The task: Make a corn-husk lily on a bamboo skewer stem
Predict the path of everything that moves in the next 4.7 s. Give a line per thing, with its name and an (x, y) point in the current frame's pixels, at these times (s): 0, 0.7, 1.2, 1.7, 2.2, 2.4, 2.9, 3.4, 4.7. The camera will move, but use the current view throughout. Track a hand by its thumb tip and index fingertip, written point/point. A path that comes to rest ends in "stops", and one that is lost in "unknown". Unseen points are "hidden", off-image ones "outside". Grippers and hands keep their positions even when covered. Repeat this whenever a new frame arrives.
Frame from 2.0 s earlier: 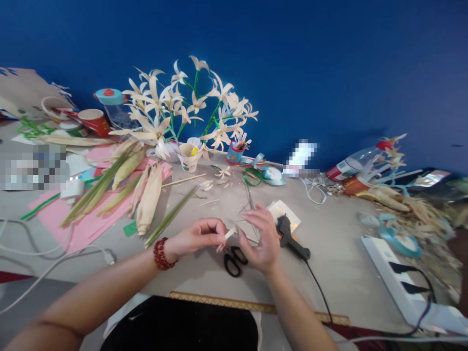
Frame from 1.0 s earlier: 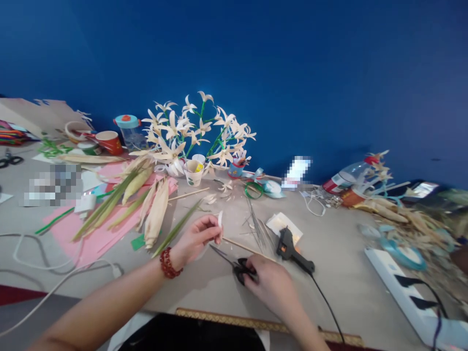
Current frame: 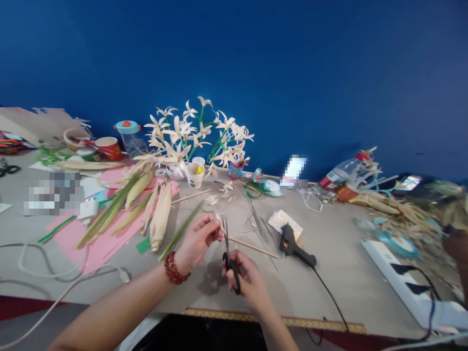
black-handled scissors: (228, 256) (237, 251) (251, 235) (256, 226) (234, 250) (232, 251) (232, 252) (237, 258) (258, 243)
small pale corn-husk petal strip: (219, 218) (220, 219) (227, 226) (234, 237) (230, 230) (229, 231) (228, 232) (228, 238) (236, 233)
left hand: (221, 221)/(216, 226) (223, 222)/(218, 227) (226, 226)/(221, 234) (231, 239)/(229, 242) (229, 231)/(225, 234) (229, 231)/(224, 235) (229, 232)/(225, 236) (232, 240)/(224, 241) (235, 240)/(233, 245)
right hand: (225, 268)/(228, 267) (230, 257)/(236, 266) (234, 242)/(239, 240) (238, 239)/(245, 235) (228, 261)/(231, 263) (226, 261)/(231, 264) (229, 261)/(233, 268) (235, 270)/(243, 274) (238, 246)/(243, 243)

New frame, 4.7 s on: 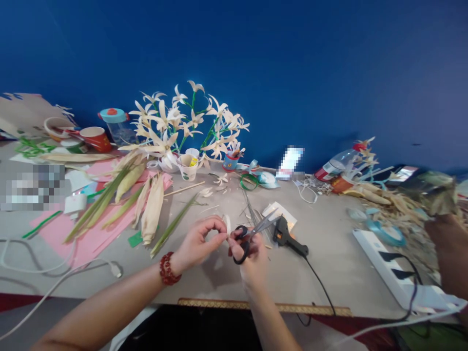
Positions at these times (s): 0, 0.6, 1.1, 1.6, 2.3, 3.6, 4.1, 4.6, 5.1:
black-handled scissors: (249, 236) (229, 255) (231, 258) (232, 258) (231, 259) (233, 257) (244, 252) (250, 228) (255, 231)
small pale corn-husk petal strip: (228, 225) (222, 222) (222, 222) (224, 222) (224, 223) (224, 227) (225, 232) (230, 242) (228, 232)
left hand: (228, 232)/(225, 237) (224, 230)/(221, 234) (222, 232)/(220, 236) (224, 235)/(222, 240) (224, 236)/(221, 241) (225, 235)/(222, 241) (225, 237)/(220, 242) (229, 244)/(225, 244) (228, 235)/(228, 232)
right hand: (230, 239)/(236, 236) (222, 268)/(232, 271) (229, 272)/(232, 275) (228, 273)/(231, 274) (229, 271)/(231, 277) (229, 268)/(233, 277) (237, 257)/(241, 265) (232, 242)/(241, 235) (235, 238)/(240, 233)

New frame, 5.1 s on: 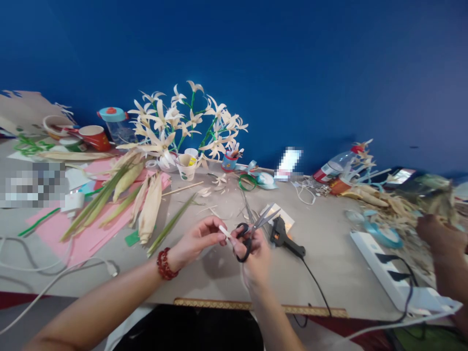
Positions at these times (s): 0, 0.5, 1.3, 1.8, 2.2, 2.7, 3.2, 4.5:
black-handled scissors: (252, 231) (237, 243) (233, 252) (239, 248) (234, 249) (234, 247) (238, 248) (246, 228)
small pale corn-husk petal strip: (225, 232) (218, 224) (216, 222) (219, 225) (220, 228) (220, 228) (219, 234) (221, 228)
left hand: (225, 235)/(224, 231) (221, 227)/(216, 229) (221, 224)/(217, 228) (223, 227)/(219, 234) (223, 230)/(220, 236) (223, 231)/(220, 236) (222, 232)/(218, 240) (223, 229)/(222, 232)
right hand: (231, 237)/(237, 233) (232, 254)/(238, 253) (231, 268)/(239, 267) (231, 261)/(248, 257) (230, 261)/(245, 259) (229, 260)/(246, 258) (231, 258)/(251, 258) (225, 237)/(231, 231)

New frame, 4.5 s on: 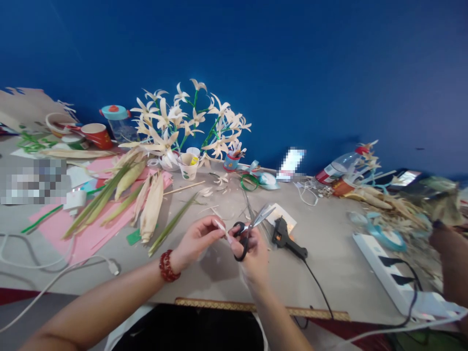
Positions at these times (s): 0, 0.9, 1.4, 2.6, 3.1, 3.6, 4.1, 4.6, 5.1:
black-handled scissors: (248, 229) (236, 248) (237, 247) (237, 249) (243, 245) (237, 246) (231, 251) stops
small pale corn-husk petal strip: (223, 229) (218, 225) (218, 224) (219, 226) (218, 222) (215, 219) (214, 218) (220, 237) (224, 227)
left hand: (226, 230)/(224, 233) (223, 229)/(222, 235) (223, 229)/(224, 233) (223, 231)/(223, 234) (220, 225)/(217, 230) (217, 219)/(212, 224) (217, 219)/(213, 224) (224, 232)/(224, 233) (223, 228)/(223, 231)
right hand: (227, 238)/(234, 232) (233, 263)/(247, 260) (235, 261)/(246, 260) (231, 262)/(251, 261) (236, 258)/(250, 259) (239, 256)/(248, 253) (240, 264)/(241, 254) (228, 230)/(219, 230) (231, 228)/(227, 228)

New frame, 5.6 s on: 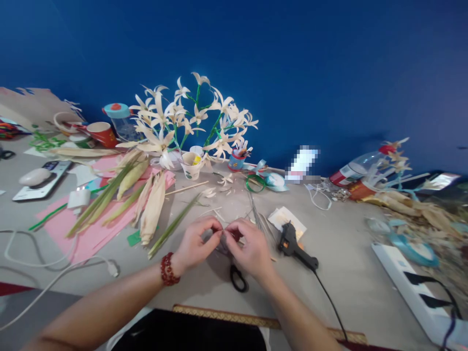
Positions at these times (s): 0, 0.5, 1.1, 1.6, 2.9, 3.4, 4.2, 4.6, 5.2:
left hand: (220, 232)/(221, 237) (212, 221)/(214, 226) (211, 225)/(214, 230) (221, 235)/(220, 243) (221, 235)/(224, 238) (221, 236)/(225, 235) (219, 234)/(223, 238) (218, 235)/(219, 242) (217, 234)/(217, 241)
right hand: (227, 232)/(226, 236) (237, 231)/(237, 239) (237, 233)/(237, 240) (227, 236)/(228, 244) (227, 236)/(228, 244) (233, 235)/(232, 241) (228, 235)/(226, 238) (238, 229)/(236, 235) (239, 228)/(236, 233)

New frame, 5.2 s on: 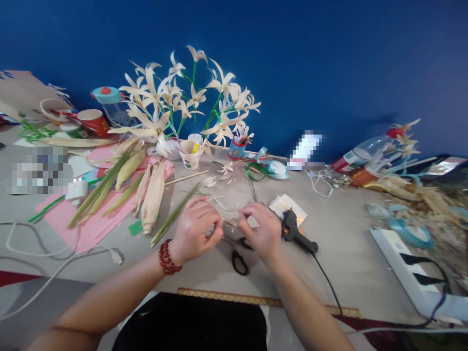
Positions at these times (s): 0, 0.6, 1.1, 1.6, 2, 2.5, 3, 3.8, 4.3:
small pale corn-husk petal strip: (230, 222) (228, 223) (225, 225) (225, 220) (230, 215) (222, 227) (226, 221) stops
left hand: (220, 222)/(219, 229) (219, 222)/(218, 230) (220, 223)/(219, 230) (219, 222)/(217, 229) (216, 218)/(214, 226) (221, 229)/(219, 236) (221, 215)/(223, 219) (224, 217)/(224, 221) (229, 222)/(226, 224)
right hand: (241, 216)/(238, 221) (237, 217)/(236, 222) (230, 221)/(229, 227) (229, 223)/(226, 222) (247, 212)/(242, 210) (228, 230)/(227, 229) (227, 227)/(231, 230) (231, 216)/(233, 219) (232, 213)/(233, 220)

